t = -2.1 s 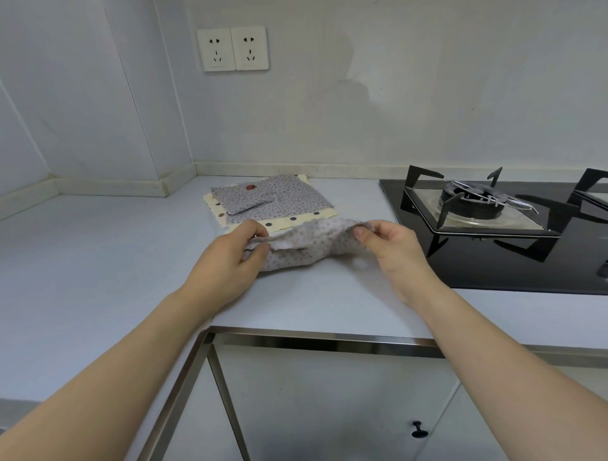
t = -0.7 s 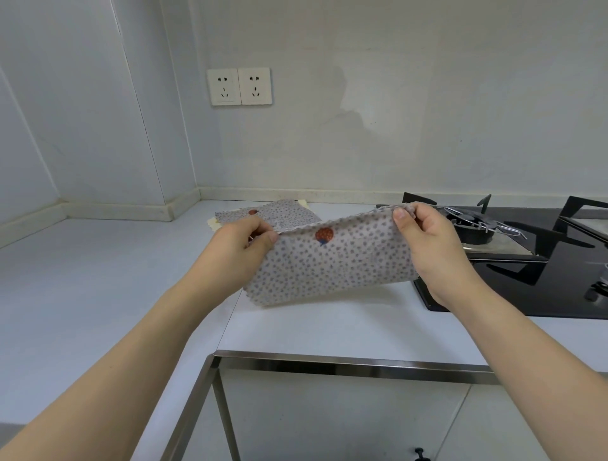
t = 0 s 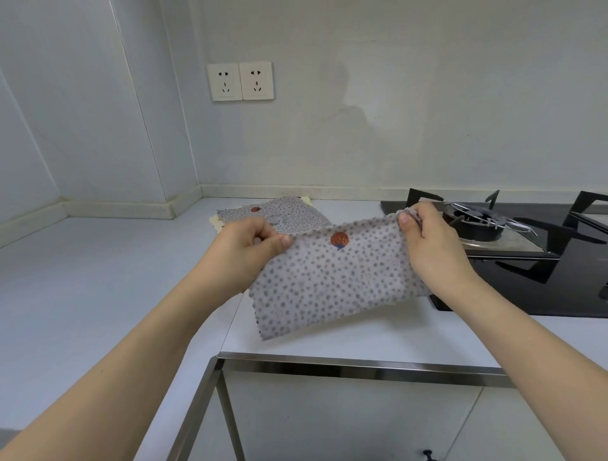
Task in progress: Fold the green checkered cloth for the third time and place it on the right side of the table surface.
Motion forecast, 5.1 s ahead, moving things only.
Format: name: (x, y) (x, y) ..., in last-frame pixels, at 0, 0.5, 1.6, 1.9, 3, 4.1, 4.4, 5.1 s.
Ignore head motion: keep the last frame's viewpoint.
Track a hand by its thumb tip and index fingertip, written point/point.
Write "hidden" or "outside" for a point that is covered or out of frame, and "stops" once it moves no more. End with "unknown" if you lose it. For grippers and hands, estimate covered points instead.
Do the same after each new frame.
grey dotted cloth with red motif: (337, 276) (325, 289) (328, 288) (327, 290) (340, 300) (356, 289) (355, 287) (365, 285)
left hand: (291, 235)/(274, 249) (281, 265)/(270, 281) (325, 286)/(313, 266) (324, 308)/(297, 269) (260, 340)/(270, 320) (340, 260)/(324, 267) (341, 259)/(324, 267) (395, 310)/(366, 291)
right hand: (404, 211)/(405, 223) (364, 236)/(368, 242) (338, 276)/(337, 256) (342, 274)/(340, 254) (327, 327)/(338, 331) (398, 268)/(402, 278) (396, 270)/(399, 279) (396, 269)/(397, 270)

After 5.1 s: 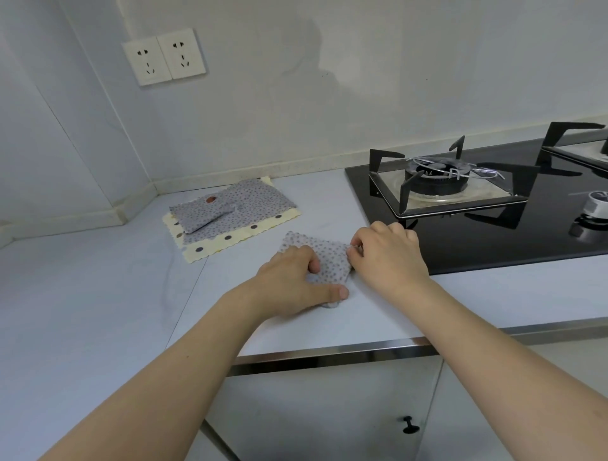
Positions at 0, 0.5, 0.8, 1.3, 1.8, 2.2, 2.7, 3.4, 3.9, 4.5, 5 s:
grey dotted cloth with red motif: (318, 264) (320, 259) (313, 257) (308, 263) (308, 262) (310, 266) (310, 273) (340, 228) (317, 197) (383, 29) (567, 3)
left hand: (348, 287)/(319, 271) (332, 277)/(315, 262) (295, 270)/(287, 259) (289, 289)/(283, 256) (270, 277)/(271, 255) (310, 267)/(287, 242) (296, 247)/(288, 248) (304, 172)/(298, 174) (286, 171)/(288, 187) outside outside
right hand: (350, 241)/(354, 242) (350, 249)/(355, 252) (341, 260)/(349, 263) (344, 257)/(351, 258) (344, 259)/(354, 266) (343, 261)/(357, 268) (327, 260)/(345, 259) (372, 190)/(348, 208) (336, 164)/(338, 183) outside/(412, 19) outside

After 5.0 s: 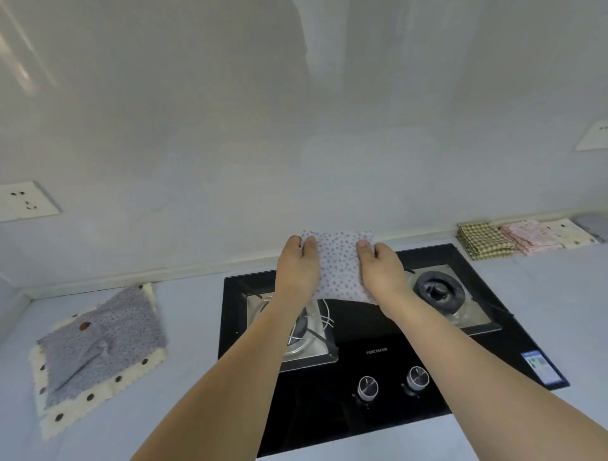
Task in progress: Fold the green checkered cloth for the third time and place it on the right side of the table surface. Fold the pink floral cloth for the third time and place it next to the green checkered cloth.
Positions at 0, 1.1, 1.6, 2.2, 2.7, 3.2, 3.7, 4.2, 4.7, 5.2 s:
grey dotted cloth with red motif: (339, 266) (589, 243) outside outside outside outside outside hidden hidden hidden
left hand: (309, 234)/(313, 250) (571, 226)/(571, 229) (597, 209)/(602, 208) (591, 218)/(598, 216) (596, 205)/(589, 200) (551, 209)/(538, 197) (456, 230)/(442, 215) (301, 265)/(294, 251) (161, 312)/(162, 297) (91, 365)/(104, 358)
right hand: (364, 237)/(364, 259) outside outside outside outside (598, 224)/(590, 210) (502, 232)/(494, 215) (344, 265)/(337, 246) (209, 299)/(205, 282) (131, 349)/(129, 342)

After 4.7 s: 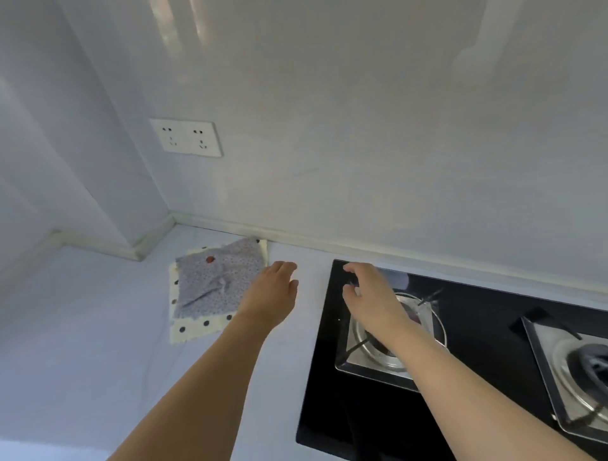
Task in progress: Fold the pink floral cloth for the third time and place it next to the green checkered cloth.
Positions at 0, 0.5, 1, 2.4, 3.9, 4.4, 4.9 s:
grey dotted cloth with red motif: (220, 278) (220, 278) (230, 273) (270, 345) (267, 360) (257, 374) (246, 380)
left hand: (293, 278)/(294, 262) (215, 297)/(224, 295) (221, 296)/(219, 305) (205, 319)/(207, 324) (193, 388)/(194, 393) (184, 408)/(180, 410) (167, 414)/(159, 414)
right hand: (346, 284)/(343, 264) (248, 297)/(247, 289) (238, 309)/(242, 297) (294, 327)/(282, 325) (270, 417)/(276, 411) (276, 420)/(269, 426) (267, 431)/(259, 434)

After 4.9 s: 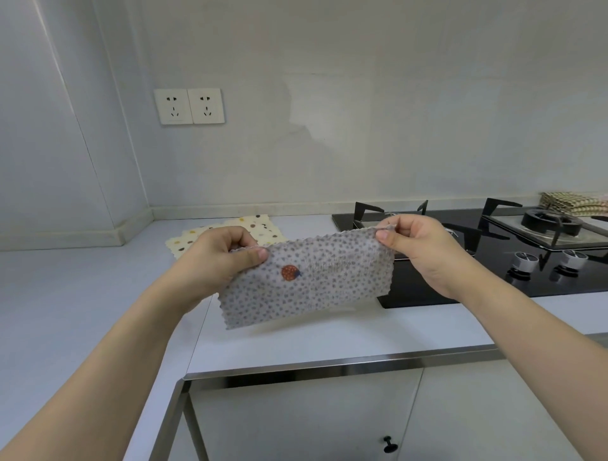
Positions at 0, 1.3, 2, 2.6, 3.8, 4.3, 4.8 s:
grey dotted cloth with red motif: (309, 278) (283, 303) (275, 324) (290, 307) (294, 303) (275, 291) (293, 280)
left hand: (269, 250)/(255, 258) (257, 311)/(258, 288) (244, 327)/(237, 332) (274, 281)/(263, 290) (278, 281)/(269, 292) (252, 263)/(253, 275) (266, 247)/(265, 263)
right hand: (377, 233)/(373, 234) (297, 281)/(302, 261) (295, 318)/(305, 329) (323, 281)/(324, 286) (309, 276)/(315, 275) (297, 253)/(295, 264) (317, 243)/(317, 258)

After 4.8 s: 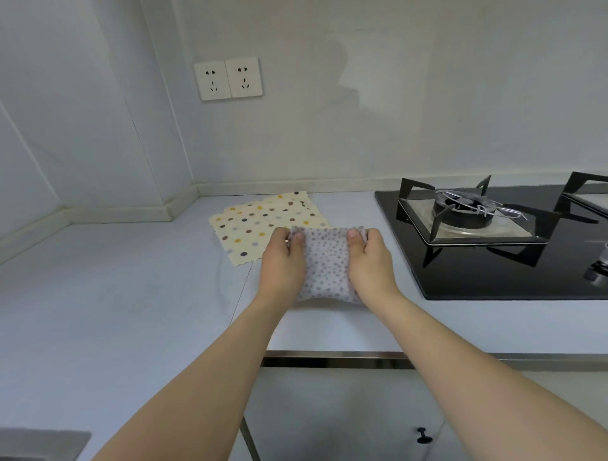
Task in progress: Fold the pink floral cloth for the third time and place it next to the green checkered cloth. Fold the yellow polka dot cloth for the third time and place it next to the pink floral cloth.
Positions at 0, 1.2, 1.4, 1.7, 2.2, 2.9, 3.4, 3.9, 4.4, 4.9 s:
grey dotted cloth with red motif: (327, 264) outside outside outside outside outside outside outside outside hidden
left hand: (299, 229)/(298, 246) outside outside outside outside outside outside outside outside (533, 98)/(515, 99)
right hand: (354, 227)/(353, 242) outside outside outside outside outside outside outside outside (603, 89)/(586, 86)

